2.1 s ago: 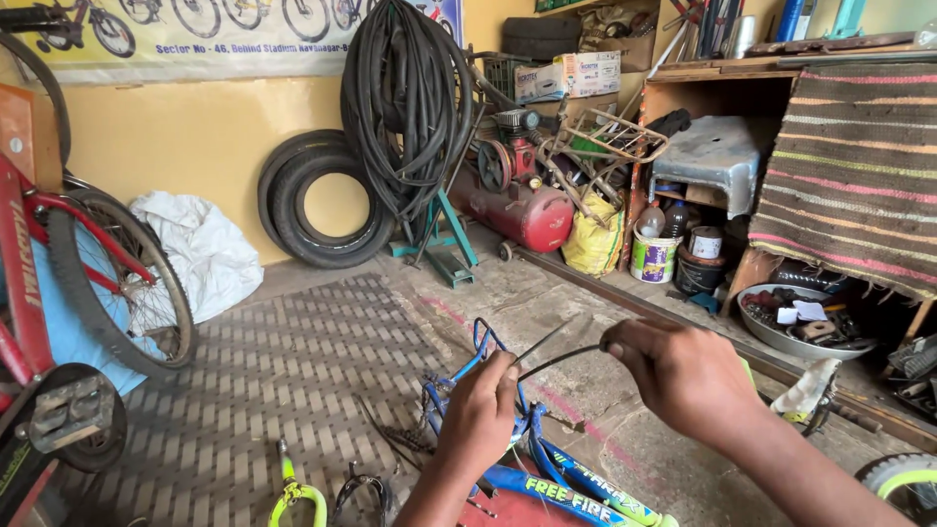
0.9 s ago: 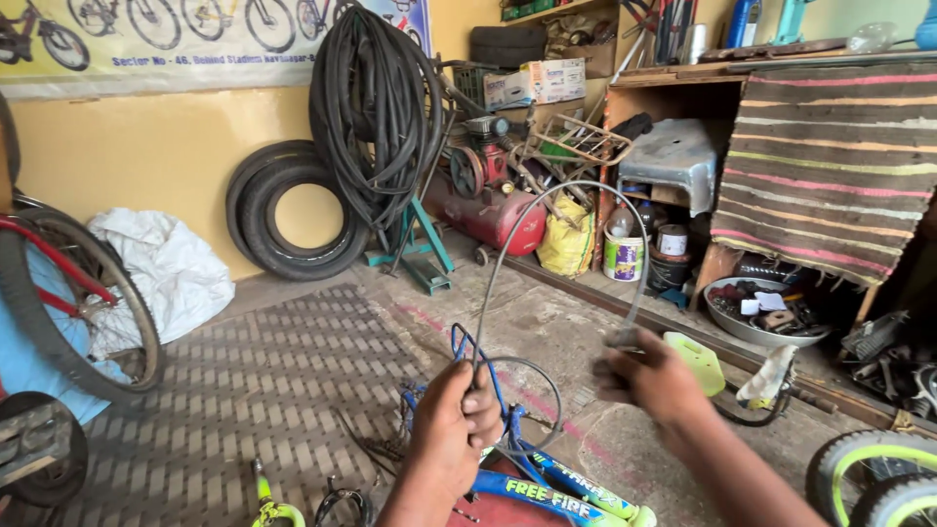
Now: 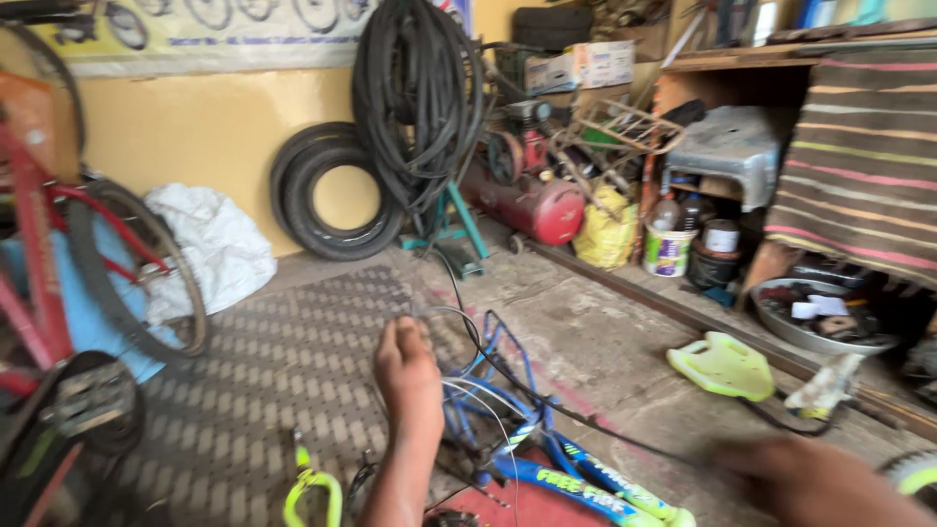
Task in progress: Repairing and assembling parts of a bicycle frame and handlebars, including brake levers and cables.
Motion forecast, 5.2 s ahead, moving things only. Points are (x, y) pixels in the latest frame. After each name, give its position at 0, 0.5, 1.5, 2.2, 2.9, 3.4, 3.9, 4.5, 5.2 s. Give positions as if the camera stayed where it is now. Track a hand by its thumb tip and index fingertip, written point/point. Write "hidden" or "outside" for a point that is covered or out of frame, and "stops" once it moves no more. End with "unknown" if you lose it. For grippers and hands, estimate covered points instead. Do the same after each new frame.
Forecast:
black brake cable with steel inner wire: (505, 373) (567, 355) (604, 347) (647, 341) (617, 259) (517, 275) (598, 265) (649, 297) (647, 356)
left hand: (414, 321)/(432, 332) (465, 320)/(480, 336) (577, 336)/(586, 354) (604, 337)/(612, 362) (581, 260)/(598, 280) (451, 246)/(468, 257) (559, 269)/(566, 273) (610, 298)/(613, 288) (622, 327)/(636, 343)

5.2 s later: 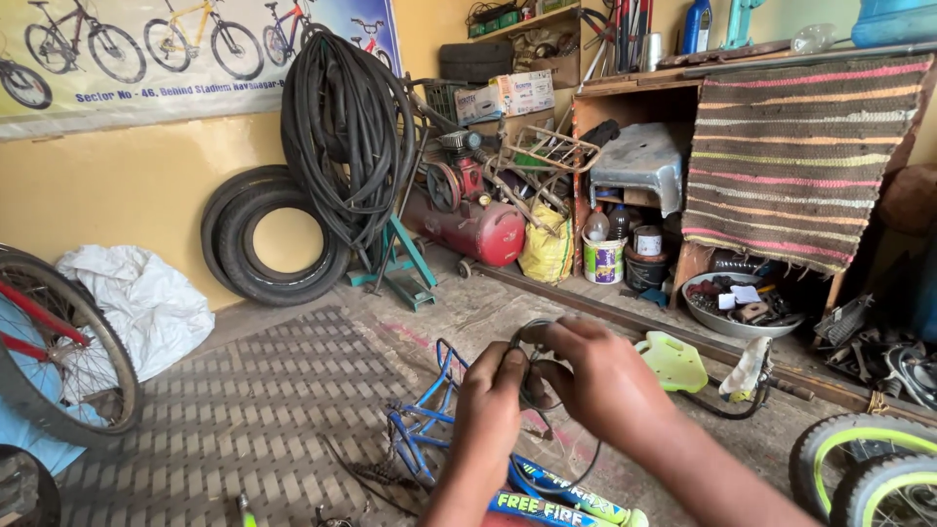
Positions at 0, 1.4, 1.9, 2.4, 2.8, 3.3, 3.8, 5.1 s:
black brake cable with steel inner wire: (539, 373) (552, 369) (526, 355) (509, 345) (485, 324) (443, 314) (490, 397) (426, 354)
left hand: (514, 348)/(532, 361) (519, 335)/(526, 361) (489, 314)/(506, 332) (458, 318)/(474, 347) (424, 318)/(446, 330) (370, 302)/(392, 315) (480, 380)/(489, 407) (406, 347)/(419, 345)
right hand: (542, 369)/(531, 338) (573, 324)/(566, 339) (545, 355)/(550, 313) (569, 377)/(572, 360) (555, 398)/(595, 337) (569, 508)/(537, 480) (657, 350)/(650, 360) (679, 397)/(684, 378)

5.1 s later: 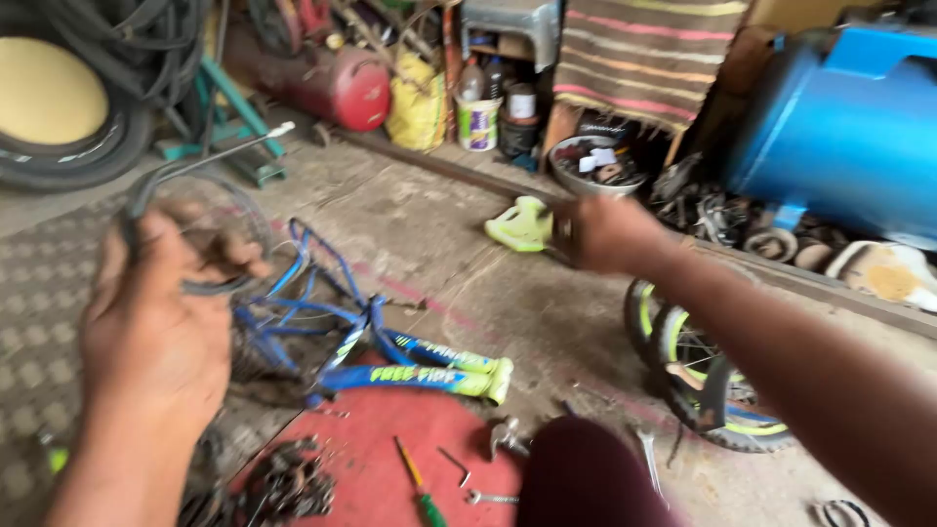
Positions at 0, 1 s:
black brake cable with steel inner wire: (198, 227) (276, 274)
left hand: (151, 217)/(184, 215) (226, 304)/(250, 323)
right hand: (545, 249)/(550, 229) (622, 473)/(625, 463)

